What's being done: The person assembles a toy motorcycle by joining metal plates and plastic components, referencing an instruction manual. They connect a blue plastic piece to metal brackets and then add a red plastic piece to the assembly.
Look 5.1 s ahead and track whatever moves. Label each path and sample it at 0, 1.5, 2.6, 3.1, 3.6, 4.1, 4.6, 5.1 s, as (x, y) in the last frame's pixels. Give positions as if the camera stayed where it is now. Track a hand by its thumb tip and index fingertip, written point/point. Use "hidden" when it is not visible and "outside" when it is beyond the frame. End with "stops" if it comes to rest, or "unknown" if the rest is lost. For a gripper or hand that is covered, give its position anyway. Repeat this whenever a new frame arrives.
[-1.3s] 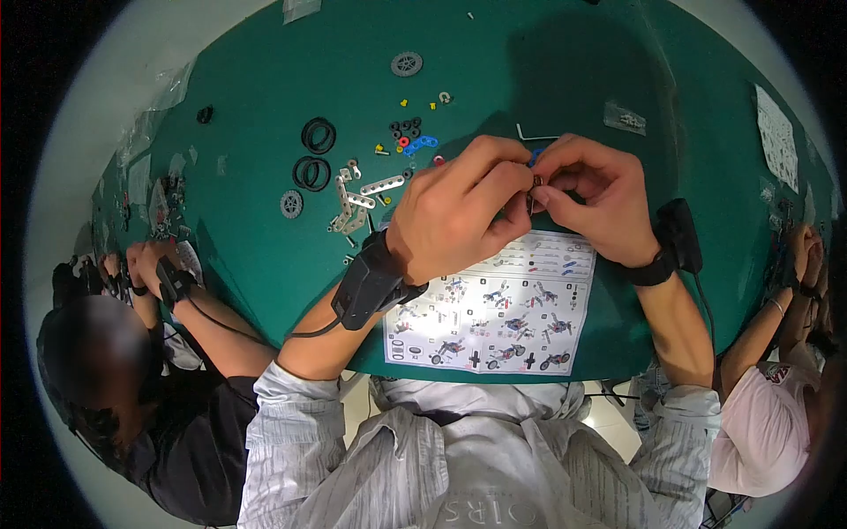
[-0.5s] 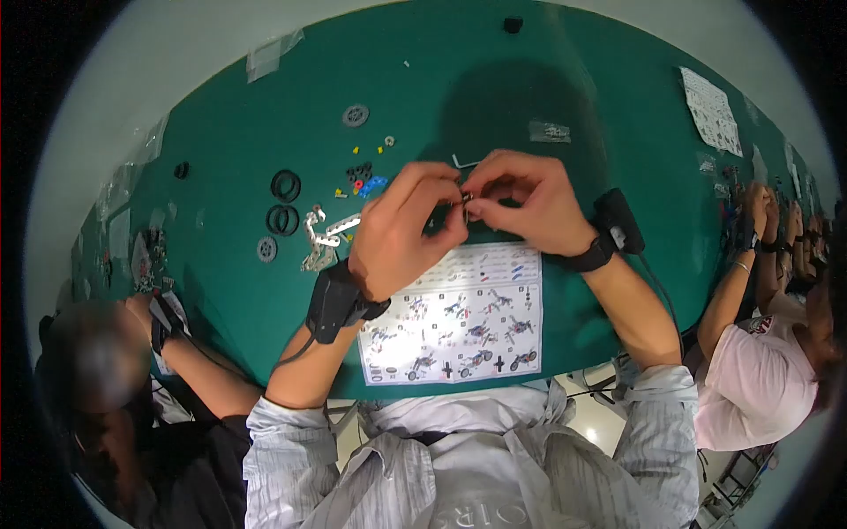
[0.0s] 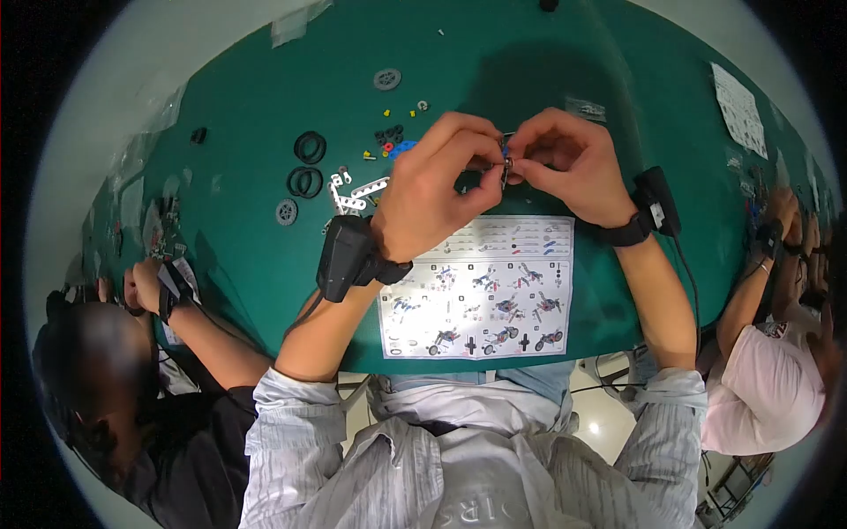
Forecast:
partly built metal toy motorcycle frame: (506, 164) (505, 158) (507, 171) (509, 165) (508, 183) (511, 169) (508, 171) (507, 175)
left hand: (492, 172)/(497, 155) (495, 168)/(489, 140) (493, 179)/(495, 163) (503, 179)/(496, 160) (498, 196)/(493, 173) (499, 191)/(504, 154) (504, 201)/(514, 149) (502, 198)/(518, 157)
right hand: (517, 167)/(512, 144) (516, 165)/(520, 140) (515, 169)/(523, 142) (521, 182)/(519, 165) (520, 192)/(510, 178) (529, 177)/(524, 162) (528, 175)/(532, 158) (529, 181)/(537, 163)

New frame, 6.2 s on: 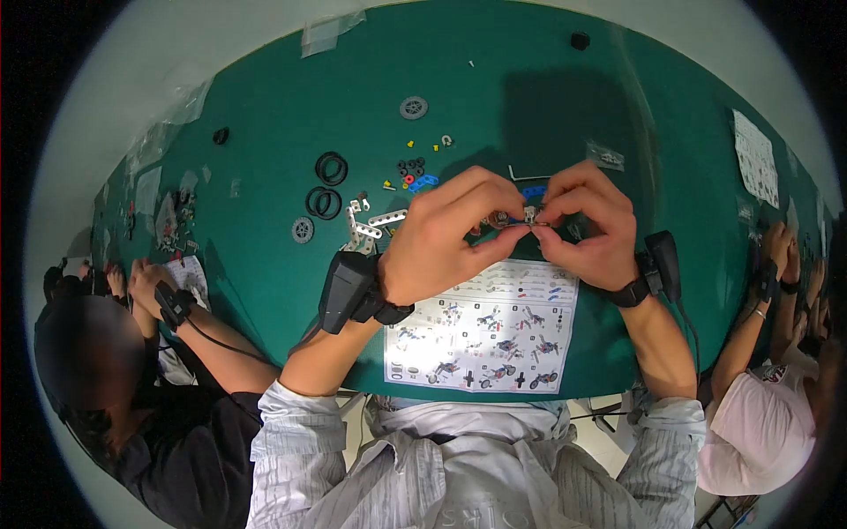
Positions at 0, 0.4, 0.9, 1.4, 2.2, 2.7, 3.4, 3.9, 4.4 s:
left hand: (517, 233)/(517, 214) (507, 237)/(512, 218) (498, 228)/(504, 214) stops
right hand: (539, 228)/(544, 215) (534, 232)/(539, 219) (529, 231)/(532, 211) (746, 369)/(743, 308) (714, 506)/(740, 476) (703, 517)/(734, 493) unknown

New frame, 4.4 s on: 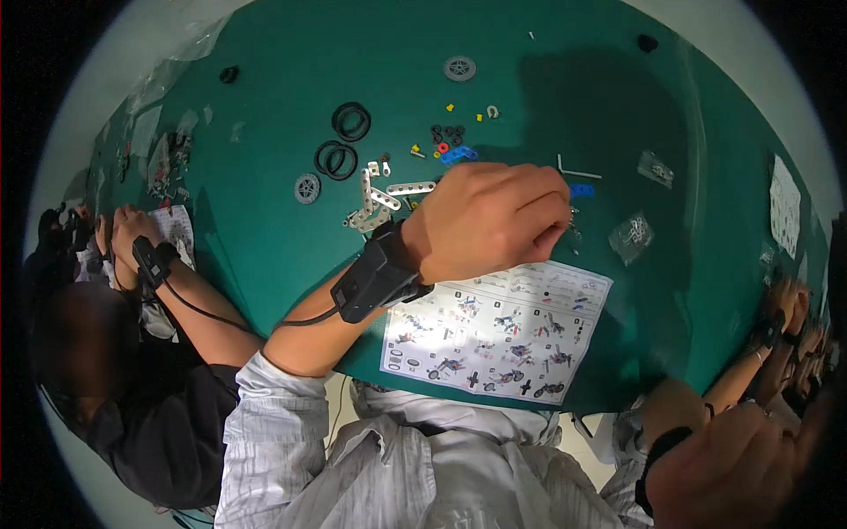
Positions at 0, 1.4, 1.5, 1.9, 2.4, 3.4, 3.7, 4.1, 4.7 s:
partly built metal toy motorcycle frame: (570, 214) (555, 195) (559, 199) (564, 214) (559, 208) (540, 186) (540, 188) (532, 179) (531, 184)
left hand: (542, 227)/(556, 216) (542, 203)/(551, 190) (542, 208)/(553, 196) (535, 220)/(549, 209) (533, 216)/(545, 204) (534, 197)/(537, 183) (533, 197)/(536, 183) (526, 188)/(529, 176) (527, 196)/(530, 180)

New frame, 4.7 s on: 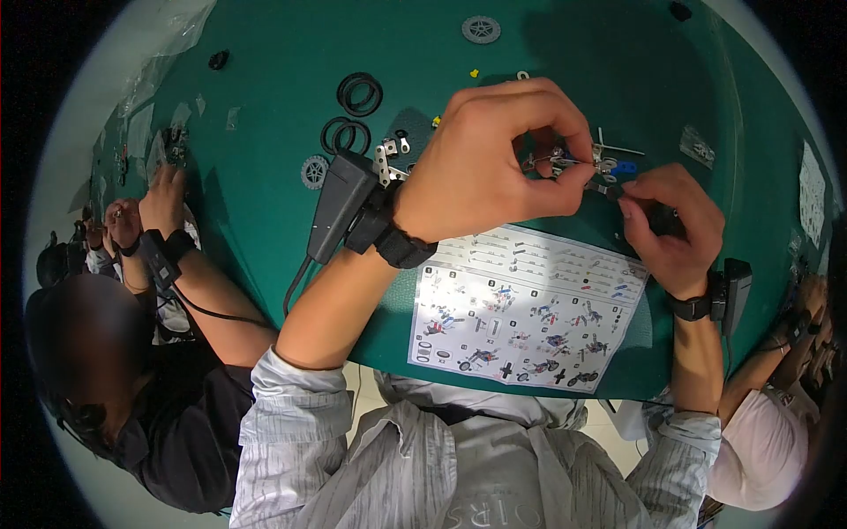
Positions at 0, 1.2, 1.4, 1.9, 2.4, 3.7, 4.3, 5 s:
partly built metal toy motorcycle frame: (577, 161) (577, 174) (578, 174) (582, 176) (582, 175) (617, 201) stops
left hand: (571, 174)/(577, 157) (573, 182)/(582, 168) (576, 184)/(584, 171) (575, 185)/(584, 171) (576, 186)/(586, 172) (587, 212)/(604, 202) stops
right hand: (623, 199)/(631, 184) (621, 202)/(630, 192) (622, 202)/(631, 194) (620, 200)/(630, 185) (615, 204)/(632, 179) (618, 222)/(631, 213) stops

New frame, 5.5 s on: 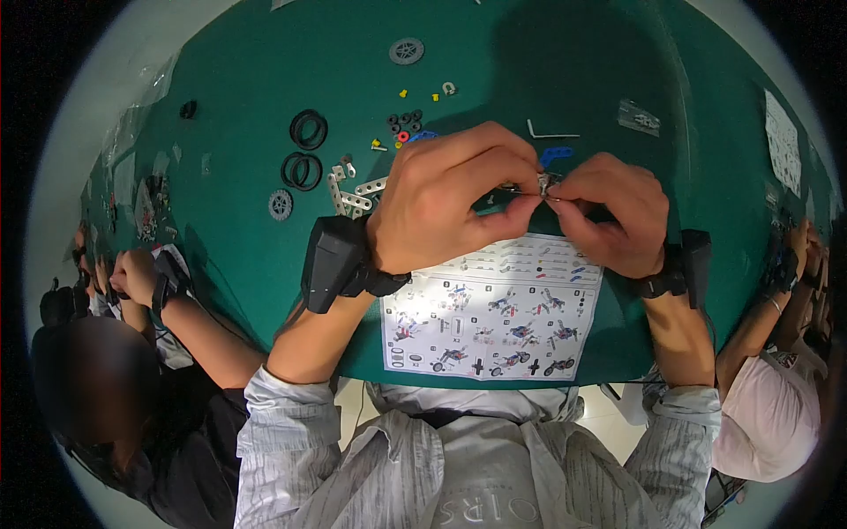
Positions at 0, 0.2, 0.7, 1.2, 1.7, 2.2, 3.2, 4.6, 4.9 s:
partly built metal toy motorcycle frame: (543, 183) (540, 180) (518, 161) (485, 132) (497, 141) (504, 150) (561, 208) (508, 148) (505, 144)
left hand: (517, 199)/(525, 185) (517, 198)/(525, 184) (503, 175)/(508, 161) (486, 150)/(480, 133) (495, 153)/(492, 140) (503, 165)/(503, 151) (532, 220)/(540, 211) (491, 159)/(490, 144) (487, 158)/(487, 143)
right hand: (553, 201)/(556, 190) (551, 200)/(554, 186) (579, 165)/(580, 150) (577, 168)/(583, 158) (577, 223)/(590, 214) (583, 205)/(592, 199) (565, 225)/(575, 211) (570, 200)/(569, 184) (580, 222)/(581, 212)

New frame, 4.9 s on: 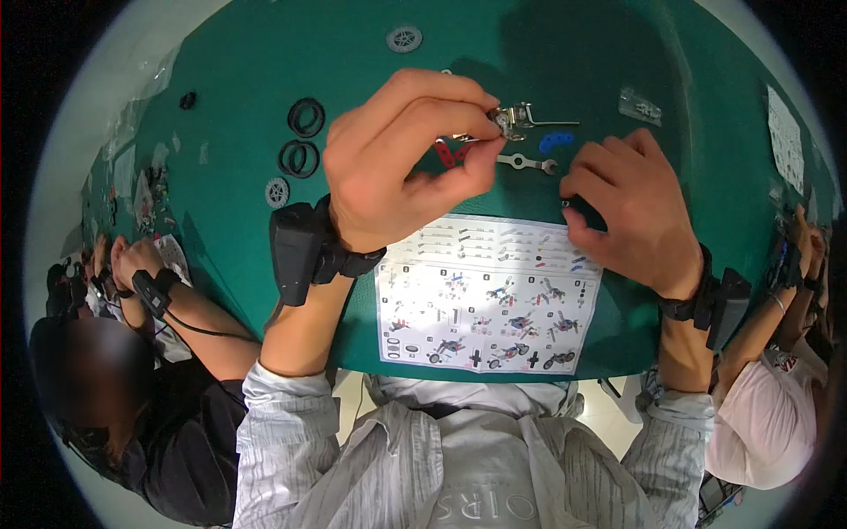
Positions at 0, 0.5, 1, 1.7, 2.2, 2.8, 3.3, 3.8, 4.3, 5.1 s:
partly built metal toy motorcycle frame: (503, 124) (517, 137) (539, 160) (556, 192) (561, 202) (566, 196) (568, 197) (549, 185) (557, 184) (561, 205)
left hand: (485, 140)/(484, 123) (487, 152)/(494, 138) (510, 171)/(519, 162) (537, 207)/(540, 193) (539, 210)/(546, 196) (511, 225)/(548, 194) (534, 207)/(551, 200) (547, 200)/(564, 162) (547, 199)/(557, 163) (554, 227)/(549, 182)
right hand: (580, 209)/(582, 198) (590, 213)/(588, 208) (579, 195)/(583, 184) (571, 206)/(580, 186) (576, 213)/(580, 195) (575, 212)/(578, 194) (572, 210)/(580, 186) (577, 201)/(588, 177) (577, 199)/(588, 177) (574, 215)/(587, 199)

